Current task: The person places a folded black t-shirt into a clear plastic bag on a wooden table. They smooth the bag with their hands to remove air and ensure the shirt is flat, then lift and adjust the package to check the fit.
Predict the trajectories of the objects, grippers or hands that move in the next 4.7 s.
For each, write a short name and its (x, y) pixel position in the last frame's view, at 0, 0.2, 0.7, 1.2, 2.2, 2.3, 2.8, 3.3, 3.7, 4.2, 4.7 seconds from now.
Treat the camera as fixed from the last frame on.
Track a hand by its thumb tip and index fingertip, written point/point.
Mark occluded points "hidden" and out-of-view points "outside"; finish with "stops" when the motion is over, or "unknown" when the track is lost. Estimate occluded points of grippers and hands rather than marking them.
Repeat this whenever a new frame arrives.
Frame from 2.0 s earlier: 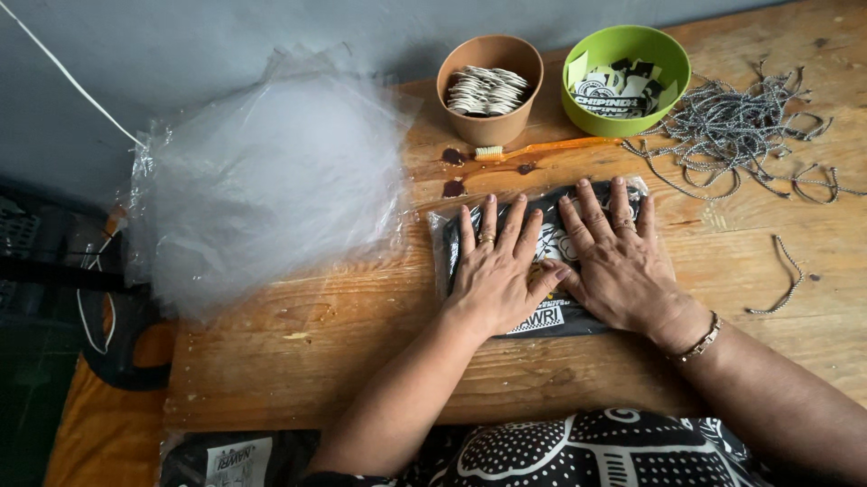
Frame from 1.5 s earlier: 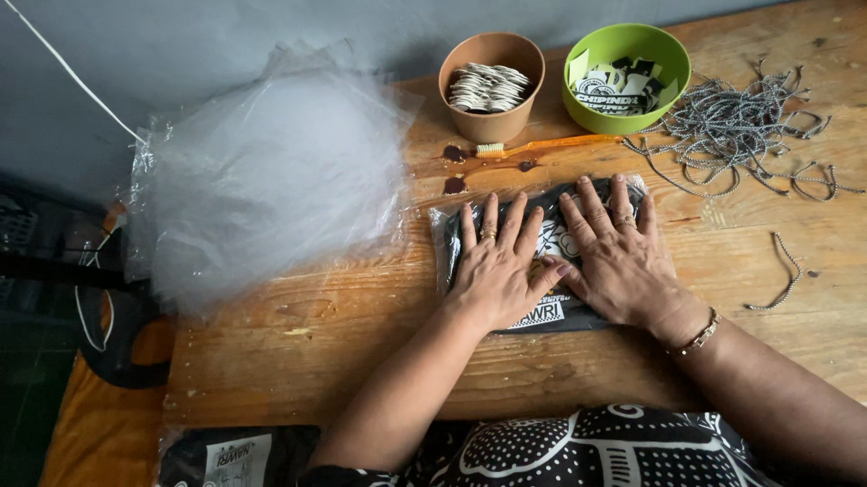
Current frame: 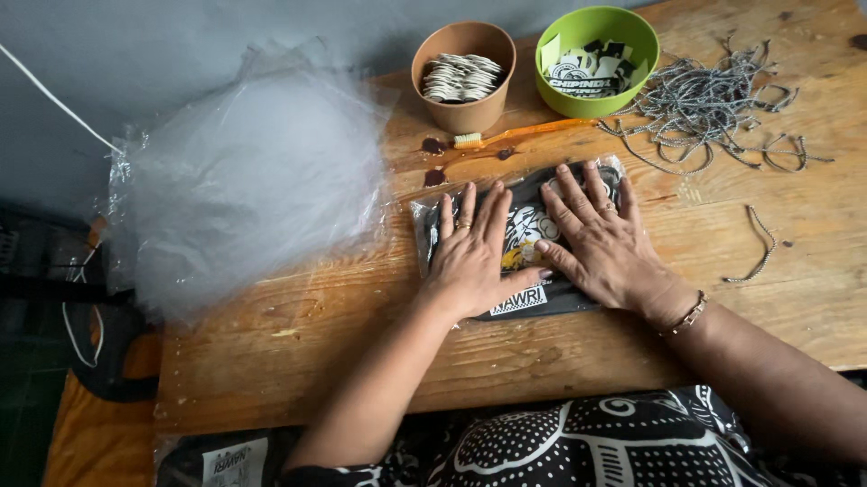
black printed t-shirt in clear plastic bag: (528, 243) (528, 243) (528, 243) (527, 268) (533, 269) (533, 270) (533, 271) (524, 269) stops
left hand: (546, 267)/(507, 195) (540, 269)/(496, 194) (525, 262)/(489, 199) (532, 318)/(472, 279) (502, 236)/(472, 187) (503, 237)/(473, 187) (504, 235)/(473, 185) (574, 301)/(515, 234) (571, 312)/(521, 253) (554, 297)/(519, 250) (504, 256)/(467, 218)
right hand: (537, 249)/(546, 187) (540, 243)/(549, 185) (542, 239)/(570, 170) (523, 213)/(524, 175) (534, 224)/(574, 164) (511, 255)/(554, 173) (500, 324)/(520, 240) (547, 289)/(549, 222) (541, 310)/(553, 232) (551, 293)/(556, 226) (547, 238)/(585, 182)

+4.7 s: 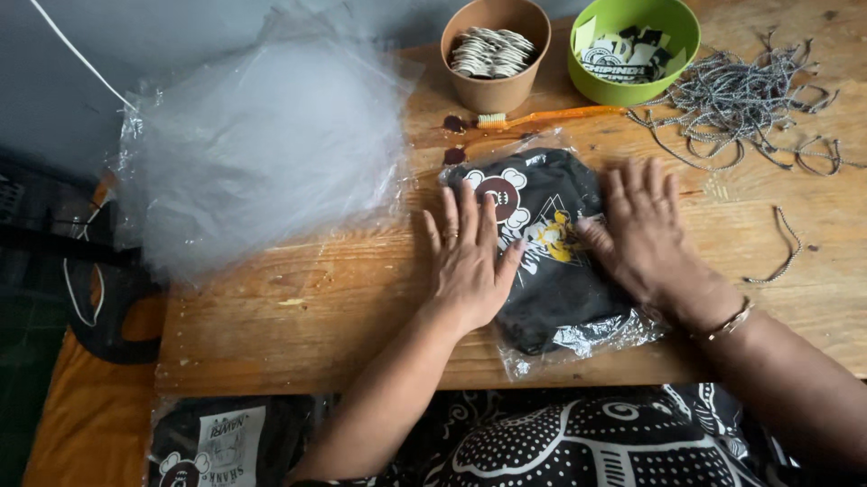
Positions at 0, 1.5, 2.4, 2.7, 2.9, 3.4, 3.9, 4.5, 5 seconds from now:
black printed t-shirt in clear plastic bag: (546, 250) (540, 234) (548, 241) (555, 245) (569, 231) (547, 233) (545, 232) (556, 239) (551, 232)
left hand: (525, 238)/(487, 198) (496, 220)/(487, 191) (474, 203)/(494, 179) (482, 198)/(503, 182) (512, 200)/(499, 219) (517, 226)/(504, 216) (502, 234)/(503, 206) (500, 236)/(507, 219) (500, 228)/(506, 208)
right hand: (568, 224)/(609, 171) (607, 191)/(602, 191) (592, 195)/(604, 172) (562, 206)/(578, 209) (580, 190)/(597, 203) (593, 199)/(584, 201) (605, 204)/(598, 185) (613, 219)/(595, 210) (613, 206)/(603, 200)

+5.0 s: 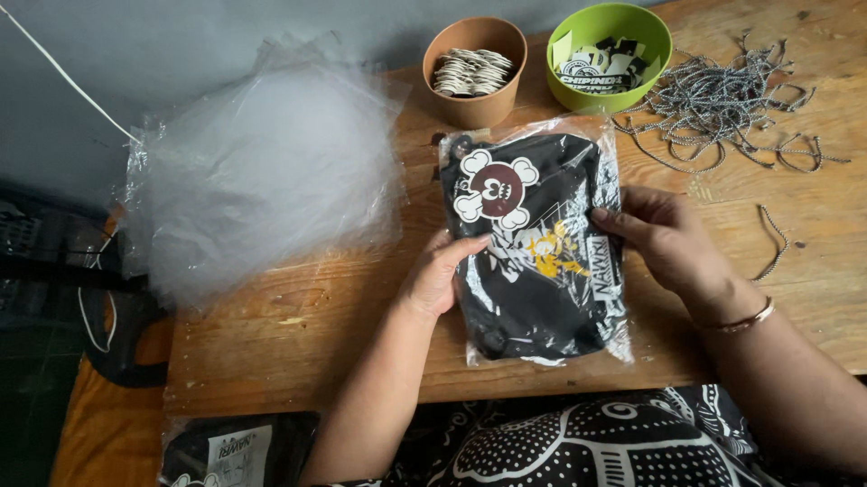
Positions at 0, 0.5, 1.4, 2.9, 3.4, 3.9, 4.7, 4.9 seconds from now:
black printed t-shirt in clear plastic bag: (536, 242) (536, 255) (555, 255) (542, 260) (543, 261) (546, 262) (552, 266) (541, 259)
left hand: (487, 240)/(493, 220) (480, 215)/(483, 209) (513, 237)/(498, 210) (566, 285)/(542, 217) (565, 286)/(544, 218) (568, 284)/(543, 223) (525, 322)/(519, 222) (436, 279)/(479, 197)
right hand: (596, 214)/(587, 209) (575, 216)/(584, 207) (557, 212)/(574, 202) (532, 244)/(549, 179) (532, 244)/(549, 180) (534, 226)/(546, 175) (576, 207)/(627, 211) (603, 217)/(657, 224)

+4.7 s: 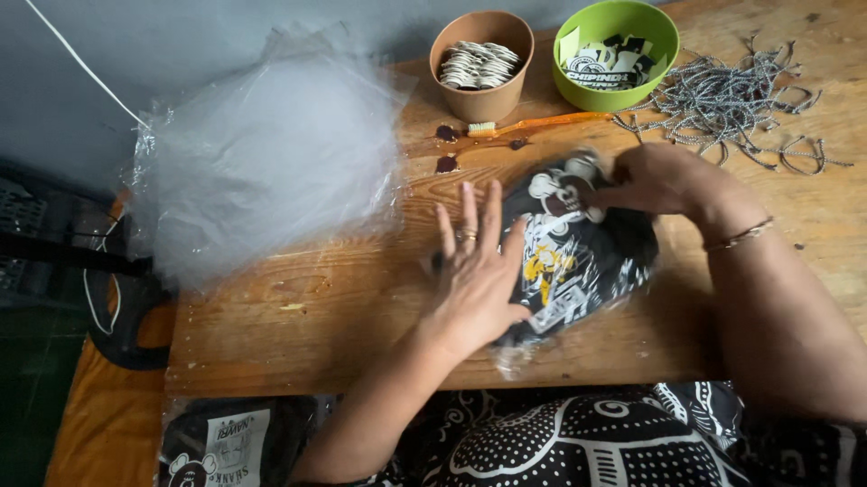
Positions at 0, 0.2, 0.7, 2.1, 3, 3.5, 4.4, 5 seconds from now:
black printed t-shirt in clear plastic bag: (553, 258) (542, 251) (536, 252) (534, 231) stops
left hand: (523, 312)/(521, 213) (437, 266)/(482, 187) (526, 248)/(508, 200) (508, 239)/(503, 185) (516, 221)/(507, 171) (514, 219)/(507, 173) (516, 212)/(504, 170) (507, 202)/(493, 174)
right hand: (578, 201)/(629, 206) (605, 211)/(658, 220) (519, 225)/(522, 173) (501, 242)/(521, 179) (512, 244)/(510, 187) (513, 246)/(509, 184) (515, 213)/(539, 159) (526, 211)/(553, 149)

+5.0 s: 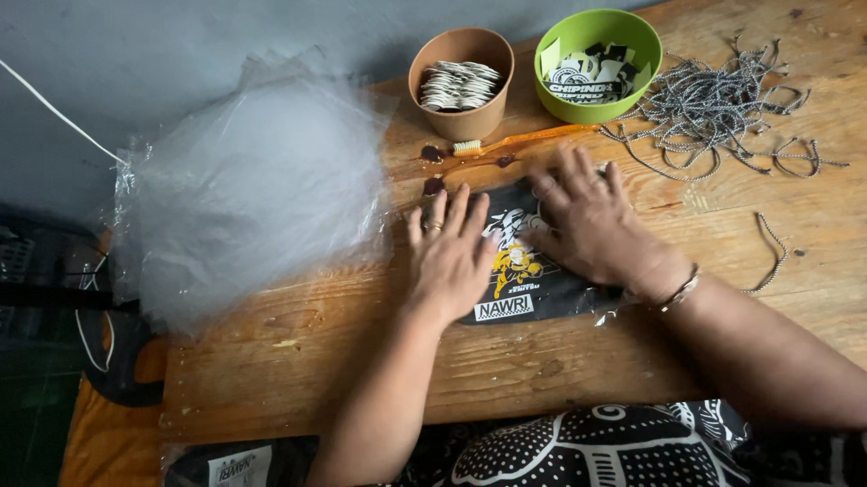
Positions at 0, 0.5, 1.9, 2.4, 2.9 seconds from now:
black printed t-shirt in clear plastic bag: (528, 250) (529, 265) (517, 285) (527, 301) (532, 300)
left hand: (496, 228)/(480, 197) (487, 241)/(451, 240) (431, 196)/(447, 187) (453, 220)/(462, 189) (462, 220)/(471, 179)
right hand: (516, 234)/(540, 168) (555, 225)/(578, 191) (525, 211)/(541, 185) (588, 162)/(549, 166) (566, 156)/(559, 167)

